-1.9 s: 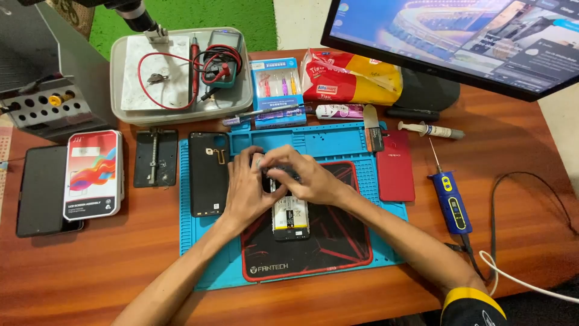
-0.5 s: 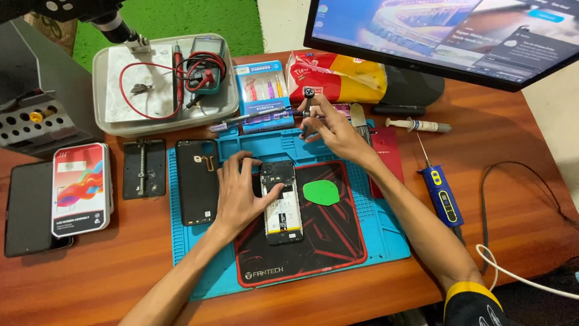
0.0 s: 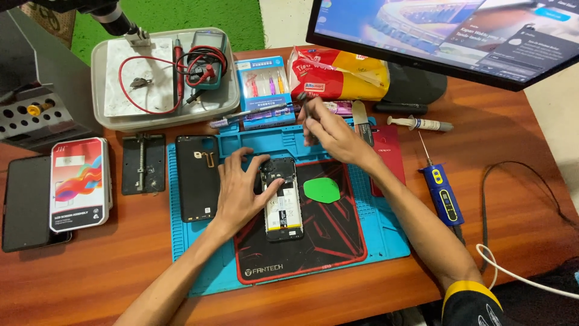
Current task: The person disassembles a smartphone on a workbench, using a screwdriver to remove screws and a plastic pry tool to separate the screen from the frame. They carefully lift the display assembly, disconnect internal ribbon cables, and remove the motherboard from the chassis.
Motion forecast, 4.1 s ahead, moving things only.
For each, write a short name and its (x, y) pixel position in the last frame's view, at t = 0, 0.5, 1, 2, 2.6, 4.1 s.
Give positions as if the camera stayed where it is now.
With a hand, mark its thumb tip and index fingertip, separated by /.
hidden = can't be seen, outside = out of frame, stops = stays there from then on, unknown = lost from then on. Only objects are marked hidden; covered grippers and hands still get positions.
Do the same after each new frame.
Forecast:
opened smartphone chassis with battery: (281, 200) (281, 200) (282, 200) (280, 201) (283, 208) (283, 212)
silver precision screwdriver: (304, 113) (294, 153) (353, 113) (302, 152) (295, 155) (291, 159)
small black motherboard cover: (279, 170) (277, 171) (335, 137) stops
left hand: (280, 180)/(266, 159) (281, 182)/(269, 160) (282, 178)/(266, 157) (287, 191)/(265, 161) (290, 198)/(266, 172) (293, 230)/(274, 163)
right hand: (309, 119)/(301, 119) (288, 165)/(289, 160) (343, 122)/(343, 121) (294, 160)/(298, 164) (288, 172)/(289, 165) (276, 178)/(284, 167)

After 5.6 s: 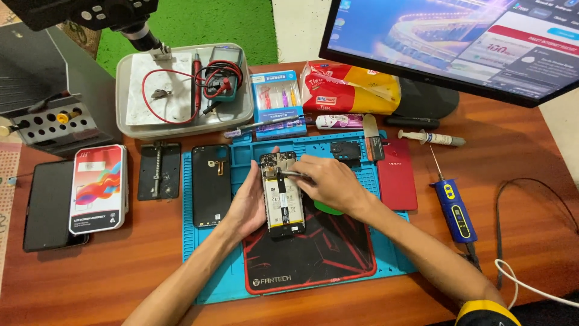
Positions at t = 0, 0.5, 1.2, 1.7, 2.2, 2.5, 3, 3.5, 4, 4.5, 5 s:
opened smartphone chassis with battery: (282, 195) (282, 197) (282, 196) (281, 196) (283, 199) (284, 199) (284, 201) (284, 200) (282, 201) (282, 215) (284, 219)
silver precision screwdriver: (299, 176) (316, 170) (311, 243) (327, 240) stops
phone motherboard: (279, 165) (279, 165) (279, 165) (279, 165) (279, 165) (279, 165) (284, 170) (282, 170) (304, 141) (298, 153) (295, 155)
left hand: (255, 158)/(278, 152) (253, 159)/(283, 151) (252, 161)/(282, 148) (253, 161)/(278, 149) (254, 162)/(280, 153) (257, 161)/(281, 153) (259, 159)/(284, 153) (257, 159)/(286, 152) (280, 178)/(263, 157) (276, 189)/(268, 174) (284, 170)/(277, 155)
right hand: (294, 179)/(294, 177) (299, 179)/(300, 180) (324, 255)/(313, 230) (286, 184)/(287, 150) (289, 186)/(292, 158) (287, 189)/(296, 156) (288, 190)/(295, 158) (291, 167)/(291, 160) (314, 135)/(310, 129) (308, 146)/(303, 142) (303, 146)/(298, 143)

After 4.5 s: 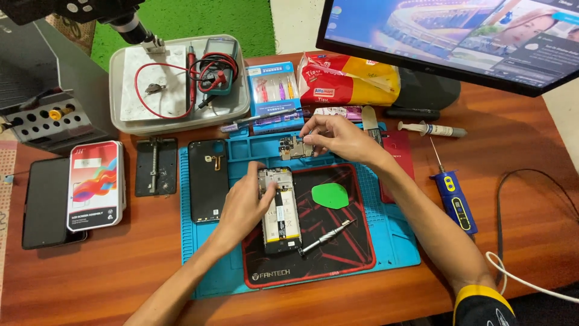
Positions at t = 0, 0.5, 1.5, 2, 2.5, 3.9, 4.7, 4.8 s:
phone motherboard: (296, 148) (292, 149) (276, 149) (275, 151) (275, 152) (273, 154) (276, 158) (276, 158)
left hand: (273, 183)/(265, 169) (282, 165)/(274, 149) (280, 162)/(277, 146) (279, 163)/(278, 149) (280, 164)/(278, 149) (276, 161)/(273, 135) (279, 167)/(277, 138) (279, 166)/(276, 136)
right hand: (305, 140)/(301, 136) (301, 139)/(295, 137) (281, 153)/(279, 148) (277, 153)/(279, 150) (277, 153)/(280, 152) (279, 151)/(279, 149) (284, 158)/(288, 155) (284, 156)/(287, 153)

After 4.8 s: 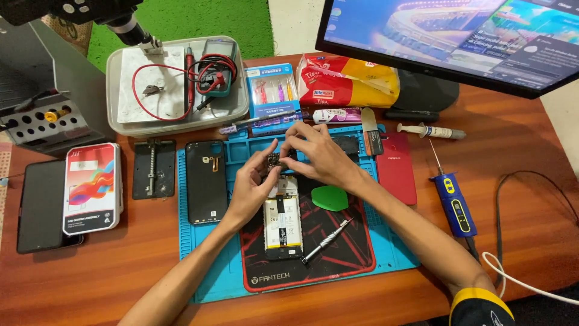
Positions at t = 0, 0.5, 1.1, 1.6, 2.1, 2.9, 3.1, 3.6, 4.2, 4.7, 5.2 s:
phone motherboard: (276, 160) (278, 157) (277, 159) (274, 159) (261, 150) hidden hidden hidden hidden (253, 170) (268, 164)
black phone back cover: (206, 182) (206, 182) (206, 182) (206, 182) (206, 182) (203, 184) (202, 183) (210, 179) (291, 167) (293, 171) (293, 173)
left hand: (279, 169)/(276, 139) (273, 164)/(268, 140) (276, 166)/(270, 142) (273, 164)/(269, 143) (251, 154)/(247, 137) (173, 177)/(181, 179) (185, 178)/(183, 183) (188, 180)/(188, 185) (275, 162)/(271, 170) (249, 157)/(265, 148) (269, 167)/(268, 141)
right hand: (283, 159)/(287, 156) (287, 150)/(288, 146) (286, 154)/(286, 149) (286, 155)/(287, 155) (281, 146)/(280, 144) (215, 184)/(216, 182) (219, 180)/(215, 180) (227, 174)/(222, 158) (308, 161)/(305, 145) (308, 143)/(306, 140) (290, 145)/(284, 144)

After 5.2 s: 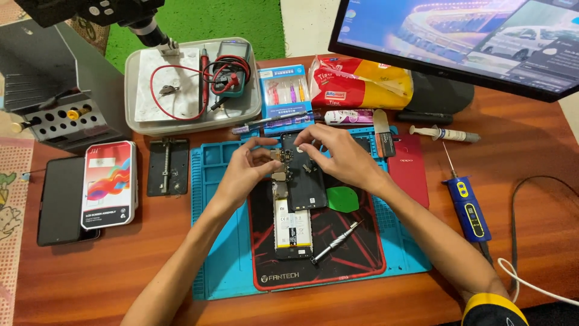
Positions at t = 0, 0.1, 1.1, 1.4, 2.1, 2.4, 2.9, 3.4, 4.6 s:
phone motherboard: (280, 164) (284, 165) (282, 174) (283, 176) (271, 163) (267, 158) (280, 162) (282, 162) (274, 157)
left hand: (281, 167)/(280, 142) (284, 169)/(286, 148) (285, 170)/(286, 156) (287, 171)/(291, 159) (271, 154)/(275, 140) (266, 151)/(273, 142) (282, 169)/(295, 151) (280, 168)/(286, 152) (275, 163)/(277, 148)
right hand: (302, 146)/(296, 145) (302, 144)/(294, 146) (296, 161)/(294, 160) (295, 167)/(297, 165) (313, 155)/(315, 152) (309, 152)/(307, 153) (298, 151)/(294, 147) (291, 157)/(292, 153) (306, 170)/(309, 167)

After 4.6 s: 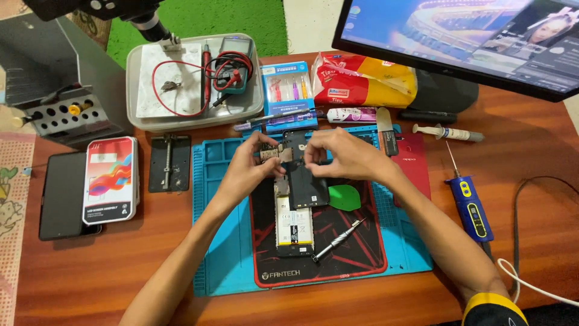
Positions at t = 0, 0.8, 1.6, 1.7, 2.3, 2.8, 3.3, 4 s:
phone motherboard: (276, 155) (294, 150) (301, 145) (301, 146) (301, 149) stops
black PCB holder clamp: (170, 164) (170, 164) (170, 164) (170, 164) (170, 164) (170, 164) (169, 163) (233, 162)
left hand: (277, 160)/(279, 145) (282, 153)/(285, 134) (188, 109)/(164, 89) (208, 110)/(192, 84) (117, 77)/(124, 85) (172, 161)/(159, 161) (166, 169)/(162, 159) (233, 161)/(227, 148)
right hand: (309, 169)/(312, 165) (302, 141)/(297, 133) (309, 134)/(303, 131) (308, 135)/(303, 132) (309, 137)/(305, 134) (305, 138)/(302, 135) stops

